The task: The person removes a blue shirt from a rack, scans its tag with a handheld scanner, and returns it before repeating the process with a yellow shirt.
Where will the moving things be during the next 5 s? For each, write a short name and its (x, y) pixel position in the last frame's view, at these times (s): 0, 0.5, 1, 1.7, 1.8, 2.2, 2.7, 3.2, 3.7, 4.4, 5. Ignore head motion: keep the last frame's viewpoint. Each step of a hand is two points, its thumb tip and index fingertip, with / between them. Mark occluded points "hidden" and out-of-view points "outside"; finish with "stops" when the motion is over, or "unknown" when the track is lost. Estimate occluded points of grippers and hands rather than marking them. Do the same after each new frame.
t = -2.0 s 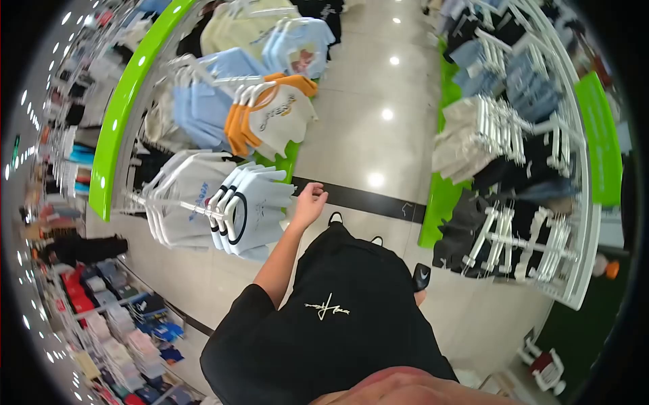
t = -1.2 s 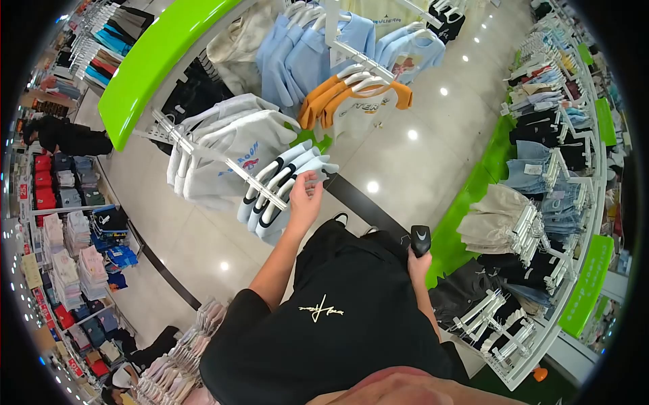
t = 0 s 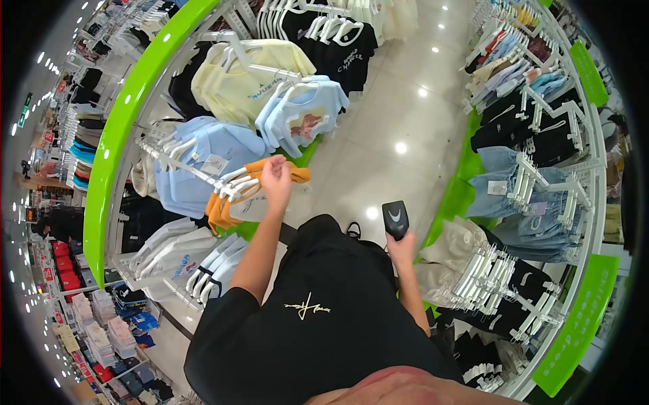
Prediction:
black handheld barcode scanner: (396, 219) (400, 177) (352, 120) (381, 68) (391, 63) (397, 43) (406, 44) (408, 31) (385, 43) (391, 35) (391, 38)
light blue teddy bear T-shirt on hanger: (308, 115) (310, 106) (309, 106) (326, 103) (334, 100) (367, 73) (377, 74) (362, 92) (353, 97) (362, 92) (360, 97)
left hand: (286, 164)/(283, 158) (286, 114)/(276, 104) (290, 109)/(279, 97) (299, 107)/(296, 97) (308, 104)/(305, 94) (345, 72)/(341, 61) (371, 60)/(360, 49) (367, 98)/(364, 98) (346, 132)/(345, 133) (322, 143)/(328, 137) (324, 136)/(330, 129)
right hand: (388, 231)/(393, 227) (391, 188)/(398, 188) (355, 130)/(358, 124) (386, 74)/(384, 71) (395, 70)/(392, 66) (404, 44)/(386, 37) (418, 45)/(399, 40) (413, 49)/(401, 42) (382, 59)/(379, 56) (385, 48)/(384, 46) (389, 52)/(384, 49)

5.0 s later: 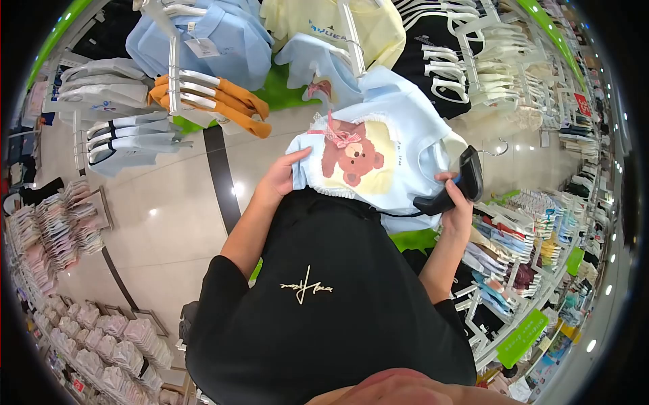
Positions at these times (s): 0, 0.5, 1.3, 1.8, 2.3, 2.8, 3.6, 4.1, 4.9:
black handheld barcode scanner: (467, 177) (463, 201) (461, 217) (467, 196) (457, 182) (450, 174) (444, 167) (416, 181) (428, 182)
light blue teddy bear T-shirt on hanger: (379, 150) (366, 160) (365, 169) (377, 155) (365, 155) (356, 152) (334, 137) (329, 160) (333, 166)
left hand: (305, 148)/(320, 144) (295, 145)/(298, 137) (284, 145)/(289, 143) (292, 169)/(308, 161) (321, 164)/(334, 159) (340, 160)/(349, 149) (325, 156)/(322, 124) (322, 150)/(317, 121) (351, 183)/(336, 153)
right hand: (448, 183)/(449, 171) (436, 222)/(434, 201) (431, 239)/(432, 217) (442, 211)/(442, 192) (435, 196)/(429, 182) (429, 191)/(423, 179) (421, 184)/(415, 175) (397, 202)/(398, 174) (408, 200)/(408, 174)

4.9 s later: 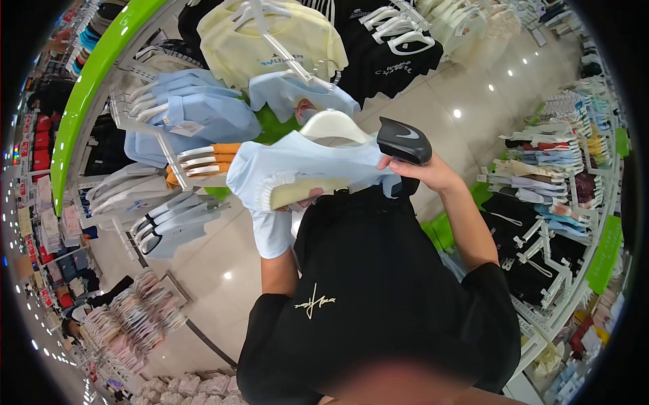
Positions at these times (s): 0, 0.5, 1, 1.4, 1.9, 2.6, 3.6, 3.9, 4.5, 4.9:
black handheld barcode scanner: (404, 142) (400, 171) (414, 145) (403, 140) (401, 142) (401, 143) (410, 134) (420, 121) (429, 130) (437, 131)
light blue teddy bear T-shirt on hanger: (304, 174) (306, 177) (306, 172) (296, 174) (301, 173) (303, 167) (313, 151) (322, 141) (340, 140) (354, 143)
left hand: (327, 181)/(299, 163) (329, 188)/(295, 157) (312, 185)/(281, 154) (300, 189)/(274, 163) (296, 187)/(275, 164) (319, 191)/(310, 176) (288, 184)/(300, 163) (266, 178)/(285, 154) (266, 214)/(282, 175) (300, 203)/(313, 176)
right hand: (391, 169)/(383, 145) (399, 202)/(378, 166) (401, 179)/(386, 152) (391, 167)/(380, 147) (387, 171)/(378, 146) (385, 174)/(377, 151) (389, 160)/(385, 143) (401, 137)/(396, 130) (411, 145)/(407, 137) (418, 149)/(414, 141)

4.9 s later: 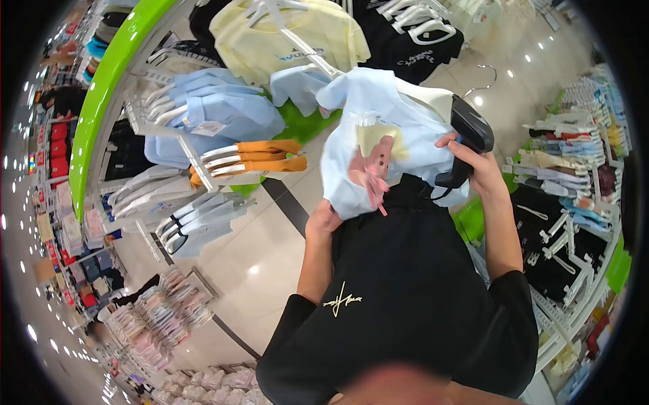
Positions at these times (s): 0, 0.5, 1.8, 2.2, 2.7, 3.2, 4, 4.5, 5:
black handheld barcode scanner: (471, 128) (502, 126) (501, 66) (496, 63) (489, 66) (492, 67) (502, 67) stops
light blue teddy bear T-shirt on hanger: (385, 140) (410, 121) (457, 79) (453, 69) (452, 78) (456, 81) (467, 74) (466, 69) (463, 69)
left hand: (331, 202)/(342, 173) (349, 166)/(344, 150) (436, 124)/(421, 107) (431, 93)/(420, 83) (450, 111)/(436, 97) (439, 101)/(437, 98) (463, 102)/(448, 88) (482, 117)/(448, 82) (452, 91)/(443, 81)
right hand: (452, 146)/(447, 138) (484, 137)/(482, 130) (497, 77)/(490, 74) (491, 72)/(485, 73) (484, 76)/(478, 76) (488, 79)/(480, 75) (498, 77)/(490, 74) (499, 76)/(490, 73) (499, 76)/(487, 65)

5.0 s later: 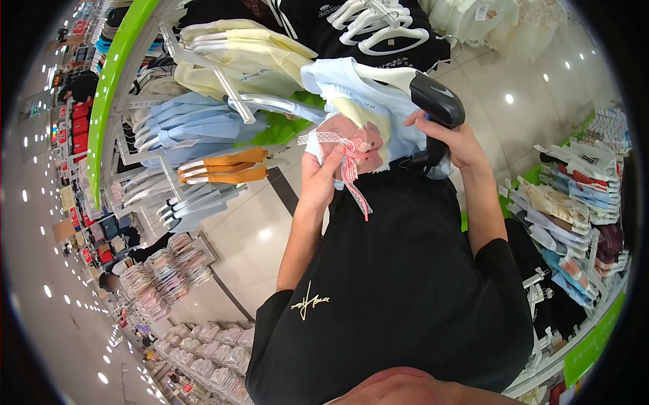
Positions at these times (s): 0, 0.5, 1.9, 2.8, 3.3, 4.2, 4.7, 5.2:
black handheld barcode scanner: (437, 102) (433, 107) (441, 100) (447, 96) (446, 101) (358, 196) (399, 187) (406, 134)
light blue teddy bear T-shirt on hanger: (365, 115) (361, 119) (364, 119) (365, 111) (360, 116) (340, 140) (288, 158) (270, 152)
left hand: (341, 147)/(340, 131) (333, 134)/(327, 124) (351, 160)/(334, 127) (352, 162)/(327, 115) (342, 148)/(323, 124) (296, 140)/(279, 121) (239, 114)/(235, 106) (258, 117)/(260, 104)
right hand: (420, 125)/(414, 103) (417, 131)/(412, 109) (425, 123)/(418, 115) (430, 114)/(430, 110) (427, 120)/(427, 115) (385, 207)/(363, 182) (387, 211)/(364, 184) (390, 160)/(383, 134)

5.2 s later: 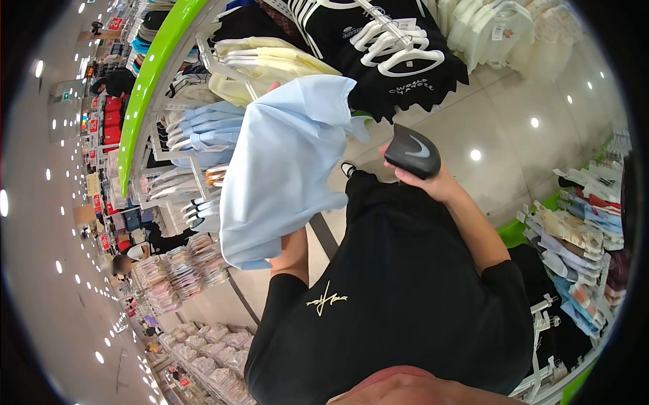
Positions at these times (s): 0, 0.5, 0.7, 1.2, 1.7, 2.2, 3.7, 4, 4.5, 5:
black handheld barcode scanner: (412, 152) (407, 117) (430, 103) (428, 104) (418, 115) (419, 137) (442, 114) (444, 122) (436, 123) (448, 122)
light blue teddy bear T-shirt on hanger: (289, 162) (315, 163) (319, 159) (314, 170) (329, 182) (340, 165) (337, 128) (333, 126) (346, 132) (353, 139)
left hand: (280, 130)/(283, 119) (293, 115)/(299, 103) (292, 114)/(298, 108) (295, 133)/(301, 131) (336, 163)/(334, 160) (281, 137)/(279, 121) (277, 143)/(270, 139) (280, 139)/(276, 141) (290, 143)/(286, 140) (290, 158)/(285, 151)
right hand: (396, 176)/(391, 151) (393, 135)/(387, 112) (408, 121)/(408, 100) (408, 121)/(411, 101) (405, 133)/(407, 115) (400, 155)/(396, 138) (423, 126)/(427, 114) (426, 125)/(424, 123) (418, 136)/(417, 124) (430, 131)/(431, 122)

